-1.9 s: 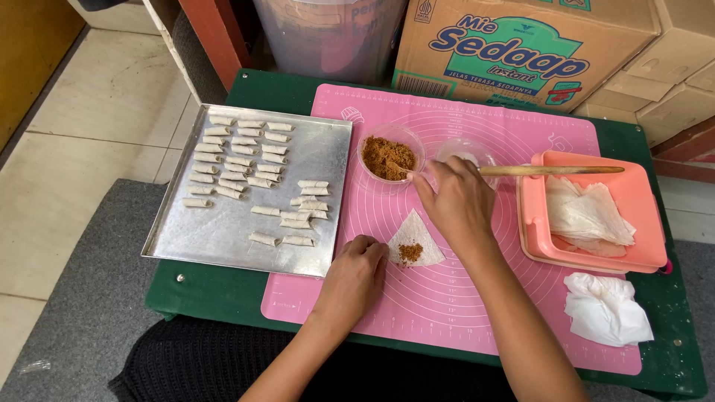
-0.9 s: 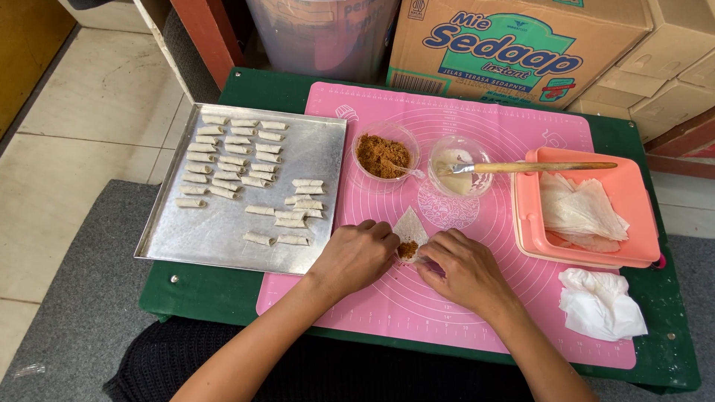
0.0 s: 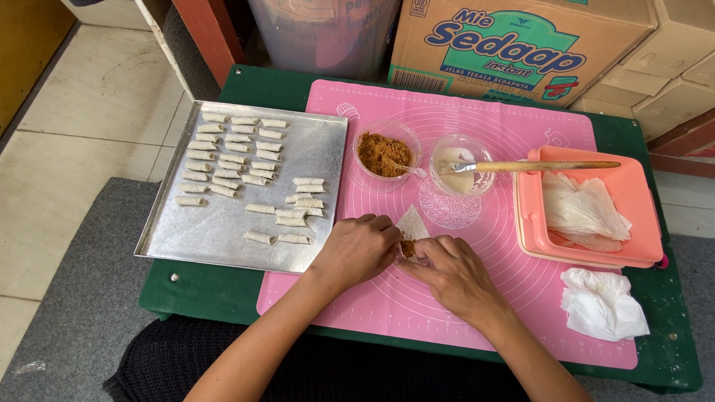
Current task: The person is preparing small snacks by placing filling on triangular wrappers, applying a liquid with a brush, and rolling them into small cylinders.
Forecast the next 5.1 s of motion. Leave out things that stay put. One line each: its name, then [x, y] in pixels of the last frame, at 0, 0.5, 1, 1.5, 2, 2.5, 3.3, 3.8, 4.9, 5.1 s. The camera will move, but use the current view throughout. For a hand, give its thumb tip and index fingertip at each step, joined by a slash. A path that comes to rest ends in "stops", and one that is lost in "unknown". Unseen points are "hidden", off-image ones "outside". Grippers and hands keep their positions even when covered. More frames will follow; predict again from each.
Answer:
white pastry wrapper with filling: [411, 234] [413, 236] [412, 237] [411, 238] [409, 238] [410, 237] [412, 240] [412, 236] [437, 245] [437, 245]
wooden-handled brush: [528, 165] [528, 165] [528, 165] [528, 165] [528, 165] [528, 165] [528, 165] [528, 165] [541, 152] [567, 152]
left hand: [392, 247]/[387, 244] [392, 250]/[384, 245] [392, 250]/[383, 246] [386, 256]/[383, 250] [384, 240]/[380, 239] [387, 242]/[380, 234] [386, 244]/[379, 236] [392, 239]/[389, 238] [418, 211]/[439, 199] [416, 211]/[441, 190]
right hand: [426, 262]/[407, 269] [430, 278]/[393, 265] [437, 276]/[400, 262] [427, 250]/[415, 243] [428, 245]/[419, 241] [431, 246]/[410, 240] [445, 265]/[423, 249] [421, 254]/[423, 253] [567, 143]/[568, 139] [607, 141]/[607, 142]

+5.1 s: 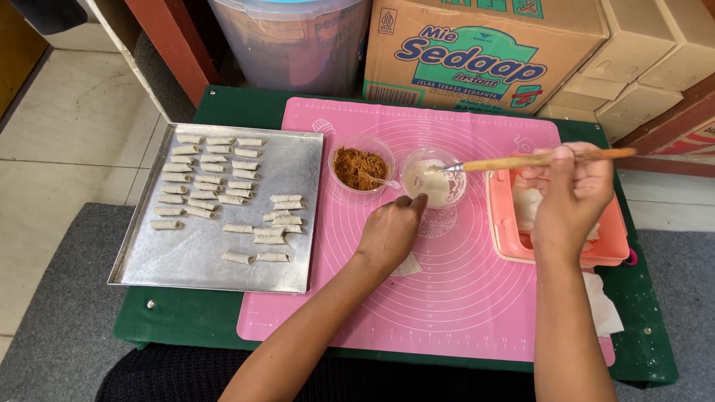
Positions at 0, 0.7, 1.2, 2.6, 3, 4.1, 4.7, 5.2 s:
wooden-handled brush: [531, 160] [485, 225] [493, 222] [480, 222] [477, 228] [528, 203] [501, 179] [499, 181]
left hand: [394, 222]/[418, 200] [359, 265]/[365, 251] [361, 263]/[366, 257] [360, 266]/[366, 254] [362, 264]/[367, 258] [361, 263]/[366, 254] [362, 262]/[365, 249] [357, 267]/[354, 261]
right hand: [565, 148]/[566, 149] [519, 225]/[529, 224] [526, 220]/[541, 219] [507, 223]/[516, 221] [508, 226]/[521, 226] [569, 206]/[584, 206] [552, 175]/[546, 172] [589, 205]/[595, 190]

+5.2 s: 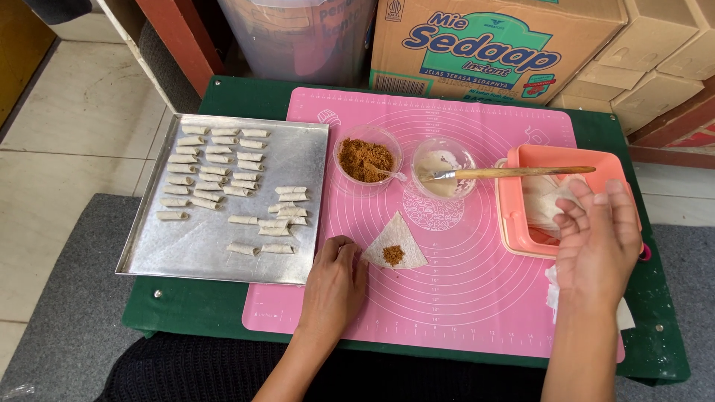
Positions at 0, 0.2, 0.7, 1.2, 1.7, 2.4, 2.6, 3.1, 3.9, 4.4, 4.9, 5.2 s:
left hand: [361, 258]/[358, 253] [363, 258]/[355, 256] [368, 260]/[366, 257] [392, 259]/[388, 260] [392, 255]/[393, 250] [389, 257]/[391, 250] [387, 259]/[391, 249] [388, 262]/[392, 251] [383, 264]/[390, 260] [386, 264]/[380, 266] stops
right hand: [600, 196]/[607, 181] [478, 237]/[477, 225] [413, 275]/[407, 266] [415, 271]/[409, 264] [418, 267]/[427, 262] [403, 262]/[409, 256] [400, 263]/[407, 256] [409, 268]/[402, 253] [409, 260]/[399, 259] [409, 260]/[407, 262] stops

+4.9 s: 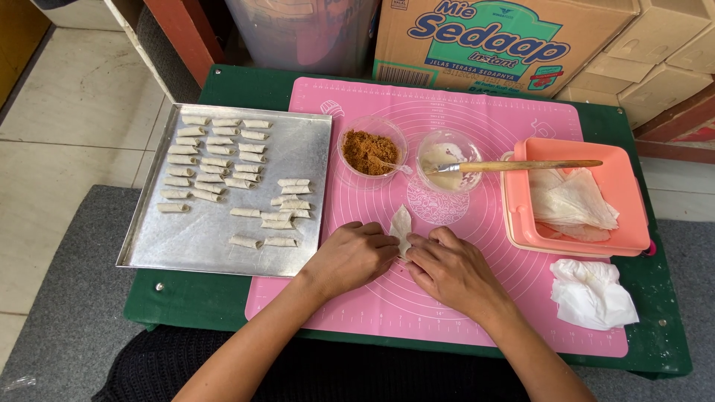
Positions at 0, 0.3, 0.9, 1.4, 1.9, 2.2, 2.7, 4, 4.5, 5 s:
white pastry wrapper with filling: [401, 234] [401, 233] [401, 230] [402, 226] [401, 226] [402, 223] [402, 222] [401, 217] stops
left hand: [390, 255]/[386, 259] [390, 255]/[387, 256] [391, 254]/[385, 256] [392, 248]/[392, 244] [392, 251]/[392, 249] [393, 247]/[392, 243] [393, 244]/[394, 242] [394, 231]/[395, 230] [392, 226]/[394, 226] [392, 223]/[390, 223]
right hand: [411, 260]/[413, 260] [410, 256]/[414, 261] [411, 251]/[410, 255] [410, 247]/[410, 250] [406, 253]/[405, 253] [410, 246]/[406, 247] [410, 244]/[411, 241] [410, 237]/[410, 236] [405, 233]/[405, 230] [409, 230]/[407, 229]

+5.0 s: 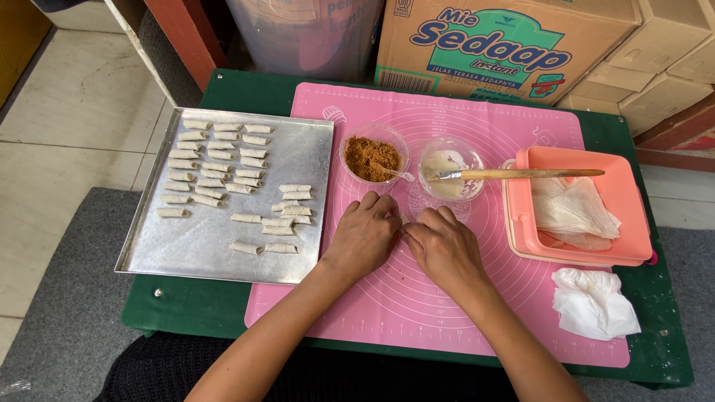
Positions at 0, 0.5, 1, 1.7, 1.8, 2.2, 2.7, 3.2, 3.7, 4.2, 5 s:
white pastry wrapper with filling: [402, 220] [401, 218] [402, 216] [403, 215] [404, 215] [392, 224] [300, 176] [303, 167] [293, 176] stops
left hand: [393, 229]/[392, 229] [395, 228]/[395, 230] [397, 225]/[395, 225] [392, 217]/[393, 221] [390, 216]/[392, 220] [379, 227]/[379, 225] [285, 186]/[288, 175] [281, 174]/[292, 166] [480, 217]/[508, 216] [549, 203]/[550, 202] [542, 200]/[551, 194]
right hand: [410, 237]/[408, 236] [412, 234]/[412, 236] [411, 231]/[410, 227] [409, 226]/[412, 224] [409, 224]/[414, 223] [394, 237]/[402, 229] [308, 183]/[311, 182] [315, 175]/[311, 170] [545, 206]/[548, 218] [586, 212]/[586, 224] [571, 225]/[568, 212]

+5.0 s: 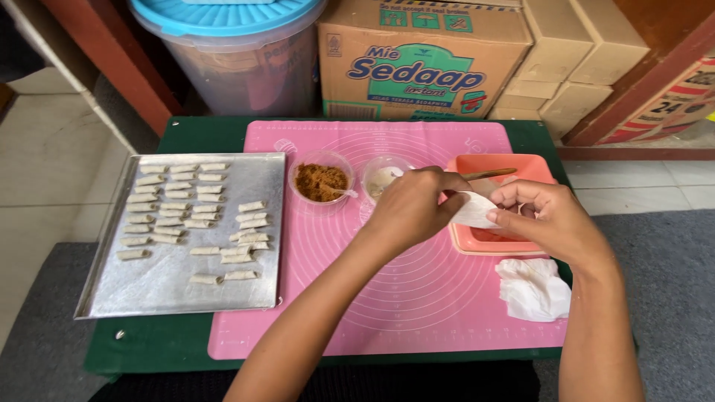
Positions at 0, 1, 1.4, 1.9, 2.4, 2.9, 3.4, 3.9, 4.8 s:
small clear plastic spoon: [341, 191] [341, 191] [338, 191] [338, 192] [332, 195] [331, 186] [335, 195] [328, 188] [372, 240]
white triangular pastry wrapper: [475, 210] [354, 248] stops
left hand: [458, 197]/[467, 191] [328, 257]/[335, 253] [299, 201]/[292, 194] [304, 199]/[299, 195] [302, 197]/[290, 182] [304, 199]/[291, 181] [301, 198]/[288, 180] [301, 200]/[289, 180] [328, 258]/[331, 252]
right hand: [490, 217]/[487, 206] [366, 233]/[370, 223] [351, 197]/[356, 194] [351, 195]/[353, 194] [340, 198]/[344, 202] [344, 187]/[346, 192] [346, 197]/[349, 198] [341, 187]/[343, 189] [397, 243]/[390, 244]

